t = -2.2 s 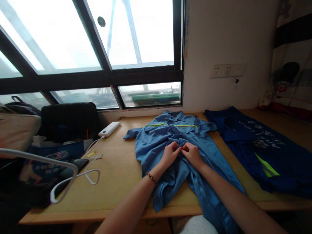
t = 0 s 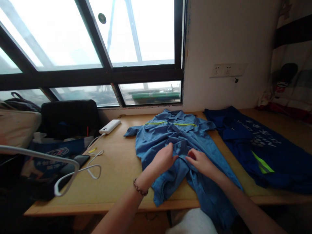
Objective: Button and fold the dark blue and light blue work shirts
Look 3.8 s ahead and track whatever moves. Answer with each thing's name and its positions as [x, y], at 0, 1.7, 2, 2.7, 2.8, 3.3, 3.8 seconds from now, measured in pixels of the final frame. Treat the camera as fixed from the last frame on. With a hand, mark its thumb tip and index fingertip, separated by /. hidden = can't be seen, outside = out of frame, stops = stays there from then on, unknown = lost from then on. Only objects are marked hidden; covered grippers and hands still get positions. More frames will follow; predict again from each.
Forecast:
light blue work shirt: [176, 156] hidden [178, 170] [180, 159] [180, 160] [180, 157] [177, 160]
right hand: [187, 158]/[189, 158] [267, 202]/[258, 190] unknown

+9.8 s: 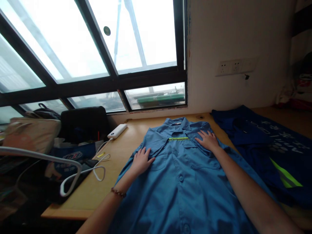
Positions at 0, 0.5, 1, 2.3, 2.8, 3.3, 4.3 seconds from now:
light blue work shirt: [179, 167] [179, 167] [179, 168] [180, 167] [181, 168] [182, 171] [179, 175]
left hand: [153, 158]/[151, 149] [135, 156]/[134, 152] [137, 153]/[140, 146] [151, 136]/[148, 134] unknown
right hand: [196, 139]/[198, 132] [196, 138]/[198, 132] [198, 137]/[200, 133] [205, 129]/[210, 126] unknown

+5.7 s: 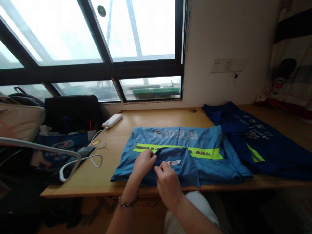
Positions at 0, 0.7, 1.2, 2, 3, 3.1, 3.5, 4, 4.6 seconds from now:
right hand: [162, 174]/[154, 173] [186, 152]/[189, 148] [194, 152]/[192, 151] [227, 170]/[231, 169] [228, 154]/[231, 151] [218, 146]/[219, 139] [208, 135]/[212, 131] [214, 133]/[217, 135] [234, 166]/[237, 158]

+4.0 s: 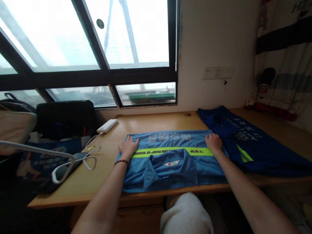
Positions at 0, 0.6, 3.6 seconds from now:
light blue work shirt: [172, 159] [171, 160] [164, 147]
left hand: [139, 139]/[133, 137] [154, 183]/[157, 168] [132, 157]/[148, 156]
right hand: [207, 136]/[210, 137] [226, 167]/[228, 159] [188, 141]/[187, 138]

